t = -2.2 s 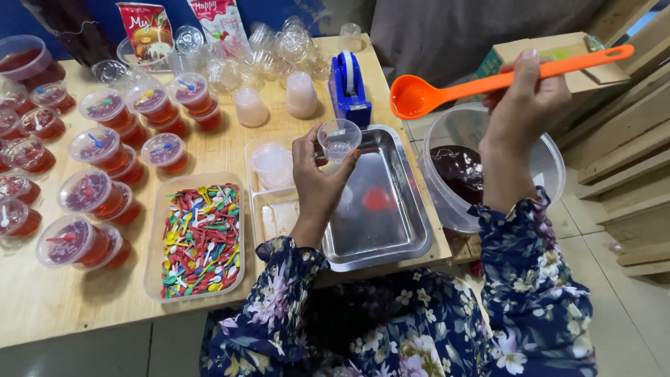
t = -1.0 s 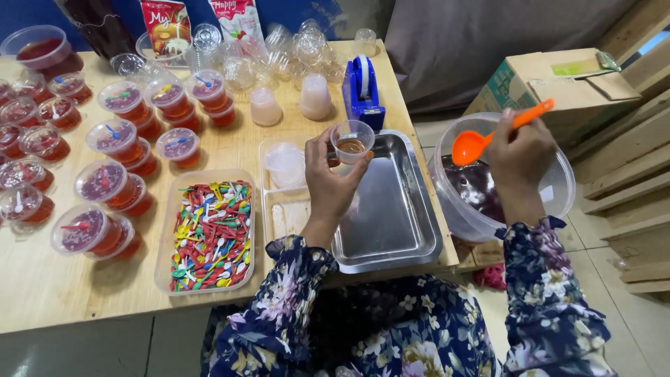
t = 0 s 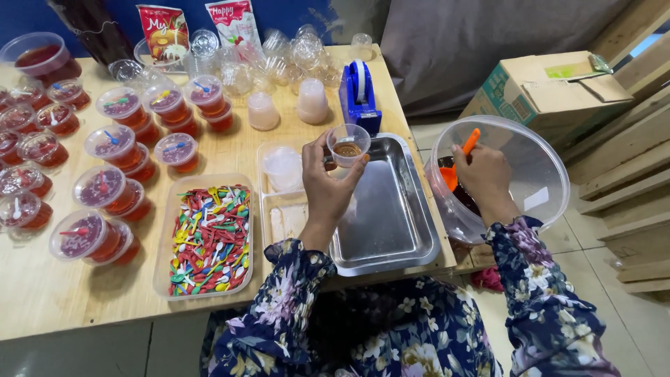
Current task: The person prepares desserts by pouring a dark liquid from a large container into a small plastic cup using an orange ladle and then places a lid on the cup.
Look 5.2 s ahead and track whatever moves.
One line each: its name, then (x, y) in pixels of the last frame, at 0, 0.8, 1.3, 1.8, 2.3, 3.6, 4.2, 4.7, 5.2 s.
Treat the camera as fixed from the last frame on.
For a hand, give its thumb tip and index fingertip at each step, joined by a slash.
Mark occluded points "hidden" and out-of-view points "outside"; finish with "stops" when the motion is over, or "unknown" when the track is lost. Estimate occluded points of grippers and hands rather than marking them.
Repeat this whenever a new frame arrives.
orange plastic ladle: (459, 160) (501, 153) (536, 112) (456, 81) (391, 114) (459, 161) (456, 163) (488, 154) (533, 138)
right hand: (454, 151)/(464, 159) (539, 123)/(517, 140) (592, 85)/(556, 101) (488, 41)/(466, 67) (400, 98)/(399, 105) (454, 150)/(464, 169) (448, 155)/(461, 172) (508, 126)/(491, 147) (584, 114)/(551, 129)

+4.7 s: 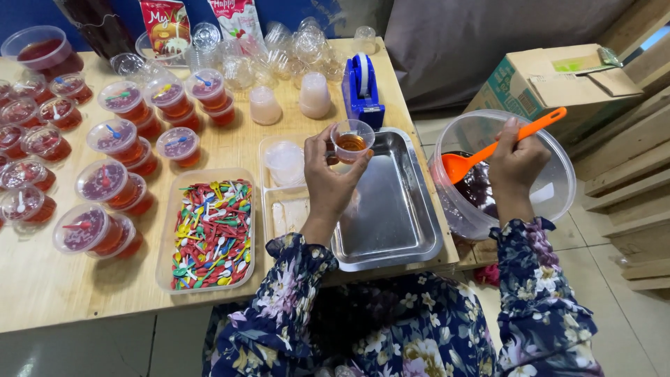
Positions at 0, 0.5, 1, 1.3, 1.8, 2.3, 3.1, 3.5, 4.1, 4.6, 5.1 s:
orange plastic ladle: (492, 150) (539, 133) (486, 82) (434, 90) (400, 120) (518, 122) (461, 157) (463, 153) (484, 147) (465, 153) (497, 145)
right hand: (513, 121)/(495, 143) (591, 108)/(558, 124) (529, 37)/(499, 70) (451, 56)/(440, 75) (405, 109)/(406, 111) (548, 95)/(526, 116) (456, 137)/(463, 154) (463, 134)/(468, 142) (506, 122)/(492, 138) (457, 138)/(466, 156) (530, 116)/(507, 138)

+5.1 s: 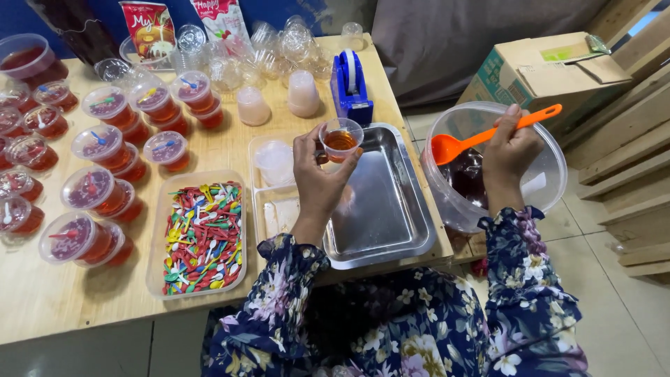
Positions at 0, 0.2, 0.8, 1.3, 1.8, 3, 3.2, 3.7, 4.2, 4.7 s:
orange plastic ladle: (485, 136) (490, 133) (518, 127) (494, 87) (400, 112) (446, 150) (445, 155) (457, 144) (461, 147) (450, 152)
right hand: (516, 106)/(495, 129) (526, 108)/(505, 123) (571, 109)/(541, 122) (549, 53)/(519, 75) (424, 98)/(412, 108) (437, 138)/(453, 152) (434, 147)/(449, 159) (457, 128)/(463, 140) (470, 125)/(471, 137) (441, 143)/(453, 155)

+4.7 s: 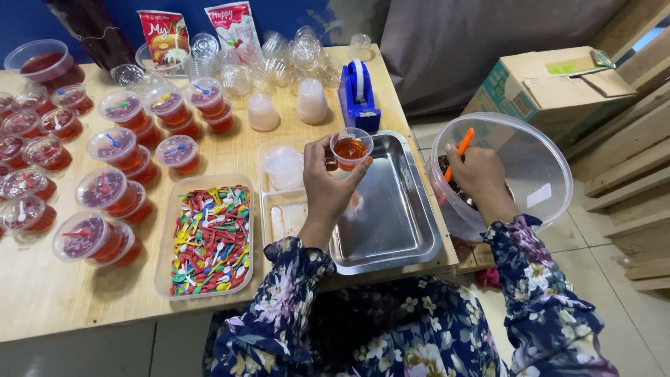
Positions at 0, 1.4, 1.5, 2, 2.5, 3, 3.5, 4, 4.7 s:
orange plastic ladle: (454, 160) (502, 148) (507, 147) (521, 142) (523, 138) (478, 111) (392, 138) (522, 131) (460, 165)
right hand: (446, 151)/(457, 163) (545, 122)/(519, 138) (556, 124)/(530, 139) (571, 118)/(544, 137) (572, 115)/(549, 130) (522, 78)/(499, 98) (392, 144)/(399, 139) (559, 109)/(540, 126) (456, 151)/(462, 163)

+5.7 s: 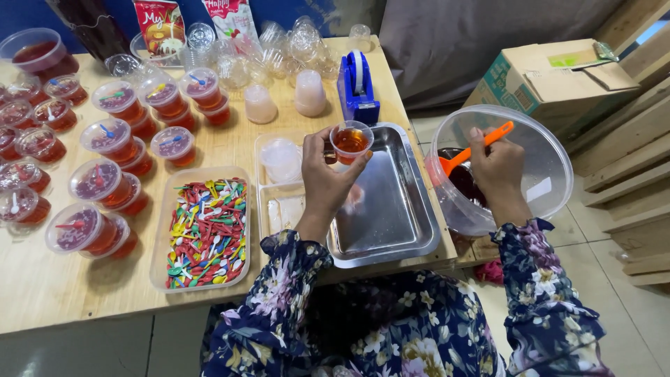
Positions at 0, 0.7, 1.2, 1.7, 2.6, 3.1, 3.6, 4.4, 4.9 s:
orange plastic ladle: (466, 154) (469, 154) (460, 160) (496, 144) (520, 143) (514, 144) (515, 144) (502, 93) (421, 106)
right hand: (473, 132)/(473, 146) (477, 130)/(473, 148) (456, 150)/(461, 162) (525, 121)/(505, 140) (574, 123)/(546, 135) (566, 120)/(538, 137) (566, 121)/(537, 137) (555, 54)/(522, 79) (444, 83)/(437, 98)

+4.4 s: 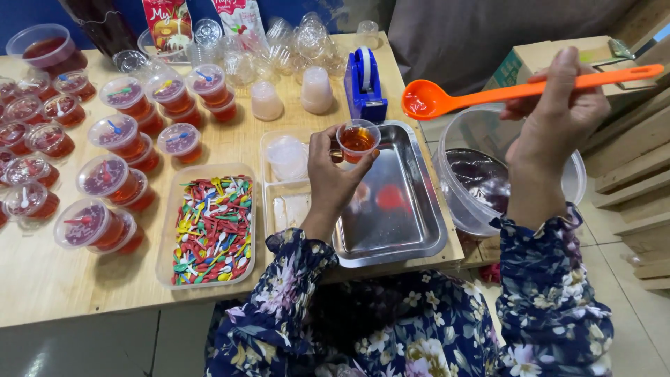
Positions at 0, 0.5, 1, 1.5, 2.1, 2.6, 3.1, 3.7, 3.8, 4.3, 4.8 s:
orange plastic ladle: (515, 92) (432, 105) (399, 137) (436, 144) (411, 172) (378, 192) stops
small clear plastic cup: (358, 140) (354, 140) (356, 145) (365, 152) (369, 161) (366, 162) (352, 166) (329, 166) stops
left hand: (376, 152)/(344, 127) (377, 154)/(342, 130) (376, 154)/(340, 127) (383, 165)/(349, 124) (384, 175)/(359, 144) (382, 173)/(356, 140) (381, 156)/(343, 124) (214, 121)/(234, 121) (208, 120)/(229, 121) (219, 124)/(236, 127) (209, 115)/(226, 114)
right hand: (569, 52)/(534, 77) (454, 82)/(446, 97) (404, 142)/(407, 141) (447, 137)/(445, 144) (410, 177)/(413, 173) (398, 242)/(400, 190) (422, 221)/(409, 187) (331, 151)/(316, 143) (311, 144)/(298, 140) (287, 142)/(285, 139) (293, 135)/(291, 125)

